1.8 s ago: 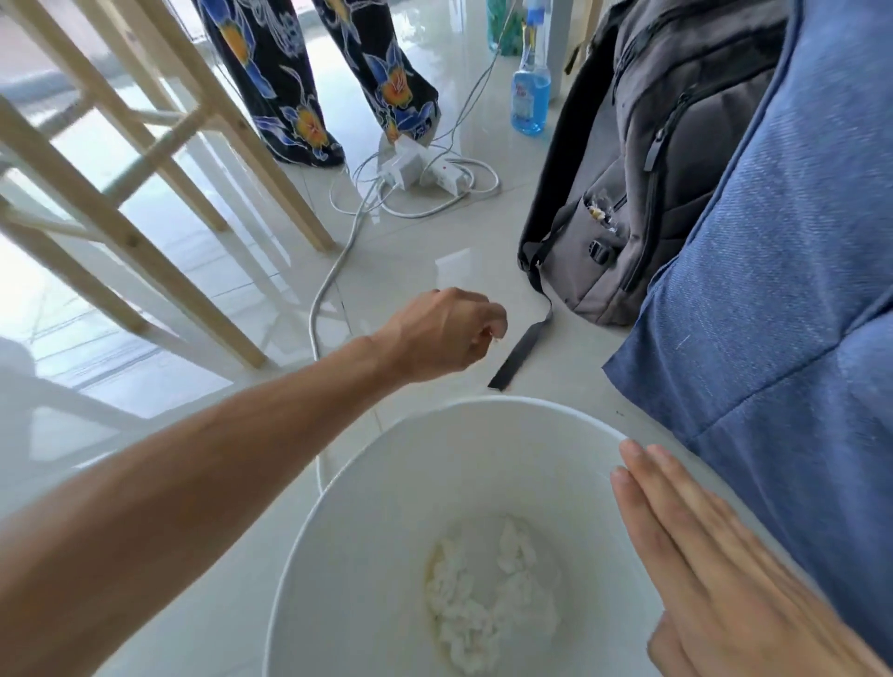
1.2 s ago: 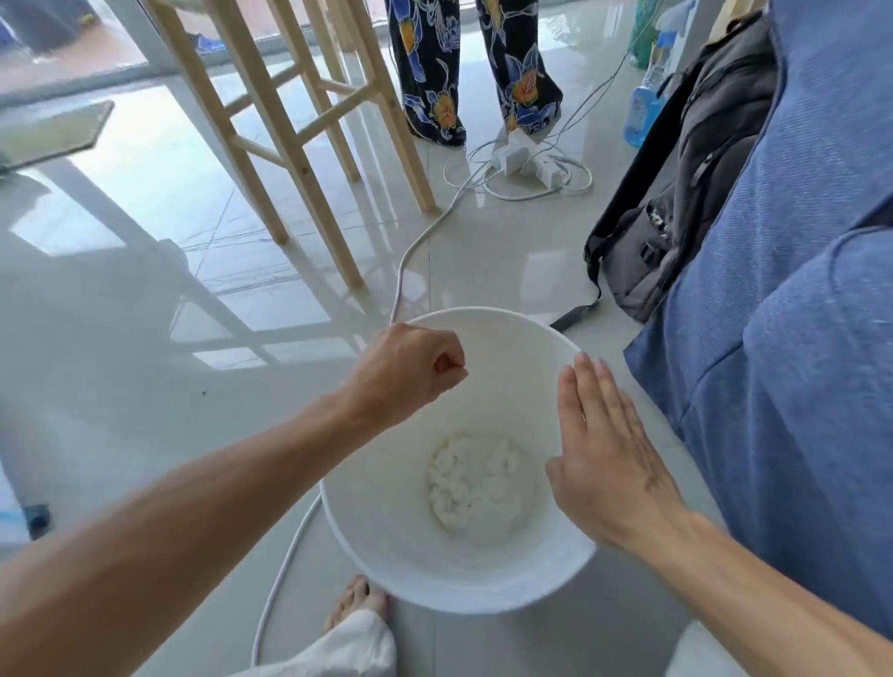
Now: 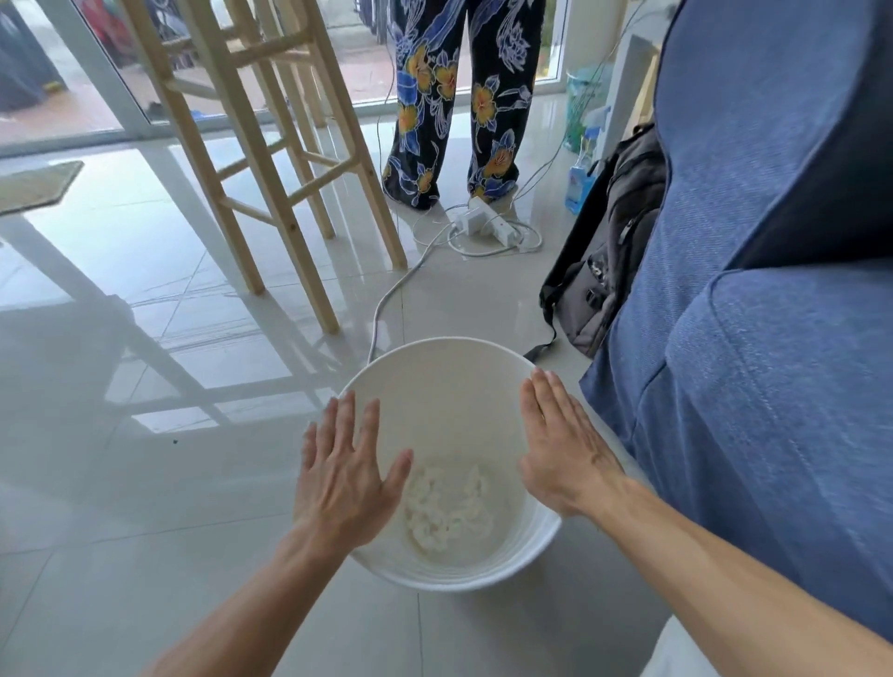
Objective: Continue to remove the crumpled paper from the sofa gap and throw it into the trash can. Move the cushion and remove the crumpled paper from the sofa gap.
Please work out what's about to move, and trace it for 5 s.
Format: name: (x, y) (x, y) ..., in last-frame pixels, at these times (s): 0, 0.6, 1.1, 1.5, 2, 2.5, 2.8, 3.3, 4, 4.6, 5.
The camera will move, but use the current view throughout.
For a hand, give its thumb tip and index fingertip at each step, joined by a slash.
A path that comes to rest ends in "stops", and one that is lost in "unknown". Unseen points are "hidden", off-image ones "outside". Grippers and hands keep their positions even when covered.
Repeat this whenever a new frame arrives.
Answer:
left hand: (408, 442)/(367, 388) (406, 422)/(360, 373) (395, 125)/(327, 76) unknown
right hand: (532, 440)/(533, 368) (521, 428)/(535, 358) (581, 136)/(609, 69) unknown

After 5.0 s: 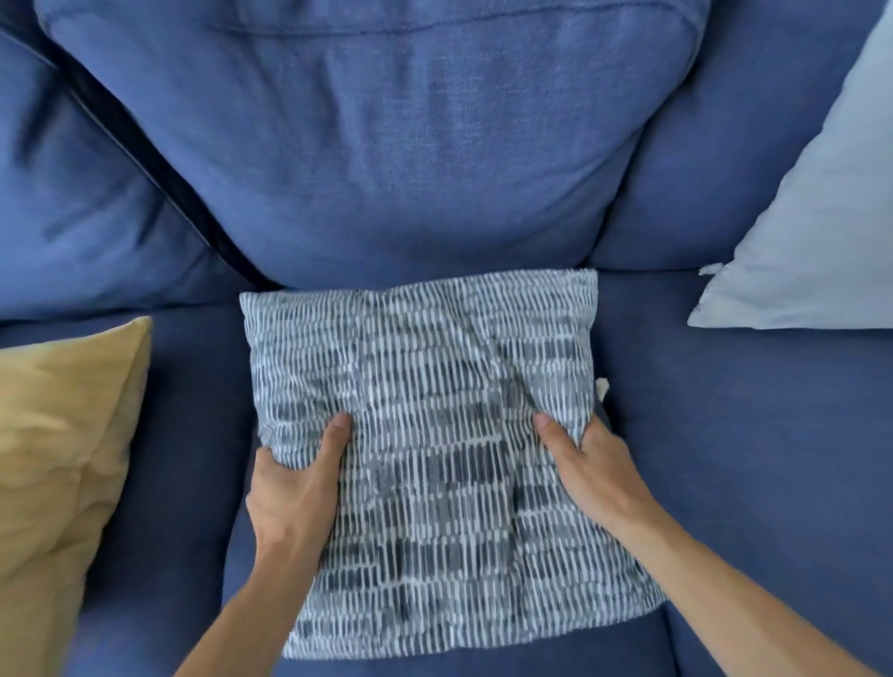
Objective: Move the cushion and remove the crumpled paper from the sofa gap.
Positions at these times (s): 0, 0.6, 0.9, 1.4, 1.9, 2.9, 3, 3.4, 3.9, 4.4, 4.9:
gray and white patterned cushion: (440, 461) (450, 534) (448, 500) stops
crumpled white paper: hidden (374, 300) (374, 300) (374, 300) (374, 300) (389, 299) (391, 300) (390, 313) (376, 302) (294, 156) outside
crumpled white paper: hidden (466, 295) (466, 295) (466, 295) (466, 295) (460, 309) (460, 311) (457, 317) (473, 299) (507, 169) outside
left hand: (338, 410)/(286, 426) (345, 487)/(294, 532) (294, 464)/(250, 483) (386, 327)/(357, 291) (404, 315)/(388, 289) (405, 346)/(394, 301) (407, 347)/(393, 304) (396, 332)/(389, 303) (357, 300)/(365, 300) (271, 149)/(270, 154) unknown
right hand: (541, 410)/(546, 394) (520, 489)/(550, 469) (537, 462)/(574, 452) (461, 325)/(485, 280) (441, 328)/(453, 278) (437, 345)/(455, 309) (438, 347)/(454, 306) (452, 327)/(454, 312) (494, 300)/(479, 310) (544, 170)/(507, 167) unknown

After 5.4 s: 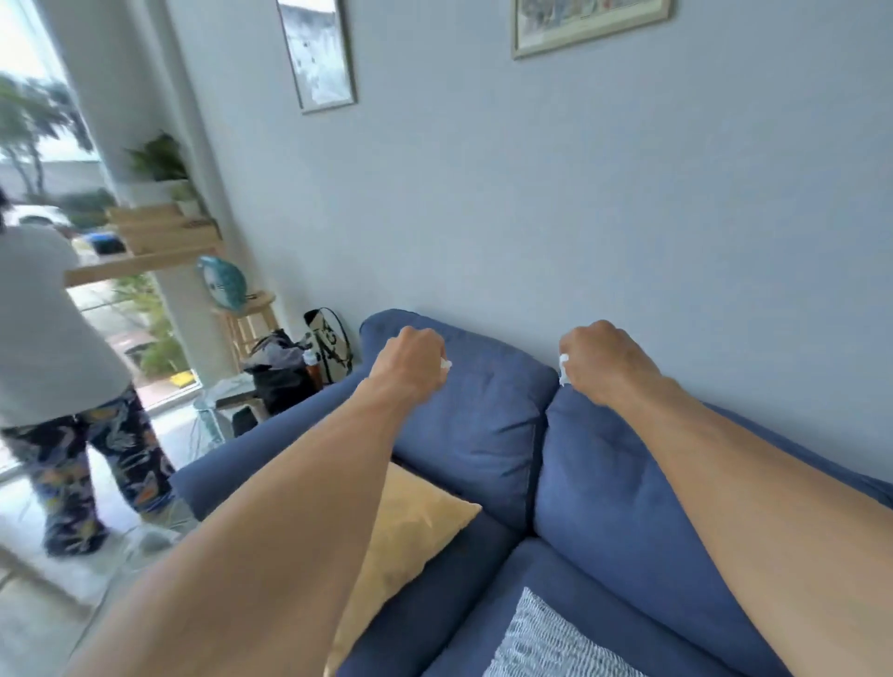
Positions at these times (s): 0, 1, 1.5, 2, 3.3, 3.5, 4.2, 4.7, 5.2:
crumpled white paper: (445, 366) (11, 447) outside outside outside outside hidden hidden hidden
crumpled white paper: (564, 368) outside outside outside outside outside hidden hidden hidden
left hand: (441, 360)/(438, 366) outside outside outside outside outside outside outside outside
right hand: (578, 365)/(576, 366) outside outside outside outside outside outside/(152, 665) outside/(153, 665) outside/(138, 668)

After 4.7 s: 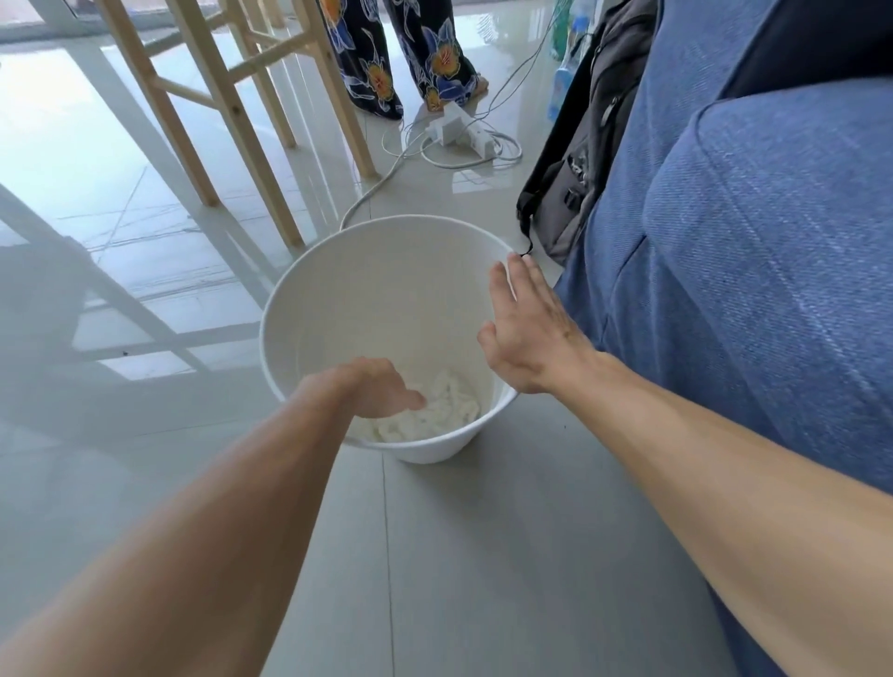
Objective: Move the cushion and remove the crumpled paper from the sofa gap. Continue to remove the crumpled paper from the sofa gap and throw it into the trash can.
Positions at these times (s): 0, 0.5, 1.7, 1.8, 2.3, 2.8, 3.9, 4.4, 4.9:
left hand: (421, 395)/(395, 390) (385, 304)/(349, 270) unknown
right hand: (488, 316)/(501, 258) (460, 296)/(485, 240) unknown

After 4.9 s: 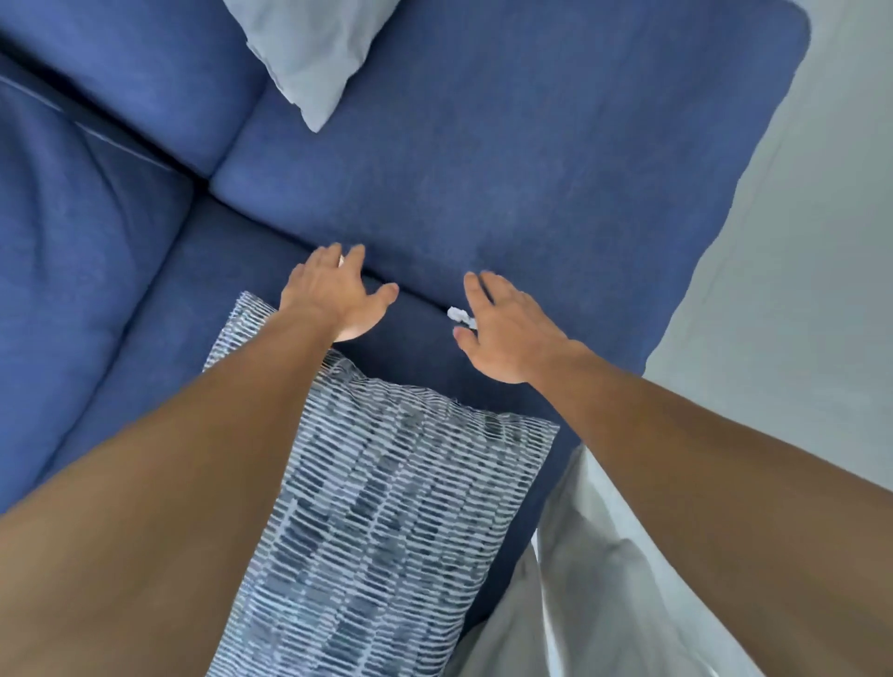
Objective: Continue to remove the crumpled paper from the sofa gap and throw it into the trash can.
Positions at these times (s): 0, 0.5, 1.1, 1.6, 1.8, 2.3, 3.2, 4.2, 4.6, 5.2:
crumpled white paper: (342, 260) (342, 260) hidden hidden hidden hidden (317, 236) hidden hidden hidden
crumpled white paper: (462, 318) hidden hidden hidden hidden hidden (463, 234) hidden hidden hidden
left hand: (392, 279)/(354, 237) (382, 292)/(337, 232) (390, 305)/(351, 272) (389, 325)/(358, 278) (390, 324)/(362, 285) (389, 327)/(353, 285) (286, 253)/(315, 216) unknown
right hand: (456, 323)/(470, 268) (441, 352)/(446, 300) (423, 371)/(449, 324) (437, 378)/(445, 330) (437, 370)/(440, 330) (433, 377)/(445, 332) (492, 226)/(464, 235) unknown

